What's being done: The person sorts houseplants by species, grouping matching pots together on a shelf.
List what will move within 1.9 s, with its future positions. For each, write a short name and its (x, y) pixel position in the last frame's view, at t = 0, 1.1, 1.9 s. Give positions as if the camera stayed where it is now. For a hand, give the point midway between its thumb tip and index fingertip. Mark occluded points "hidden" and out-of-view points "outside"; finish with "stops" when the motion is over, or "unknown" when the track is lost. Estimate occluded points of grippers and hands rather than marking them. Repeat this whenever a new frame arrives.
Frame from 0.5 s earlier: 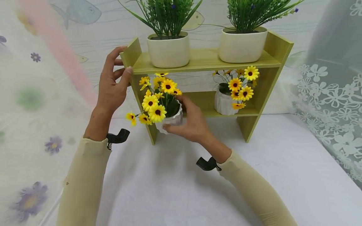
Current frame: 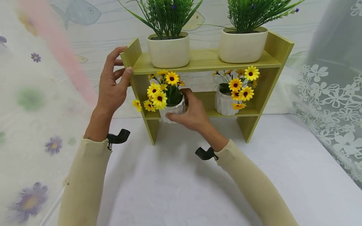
right hand: (171, 103) (174, 99) (195, 120)

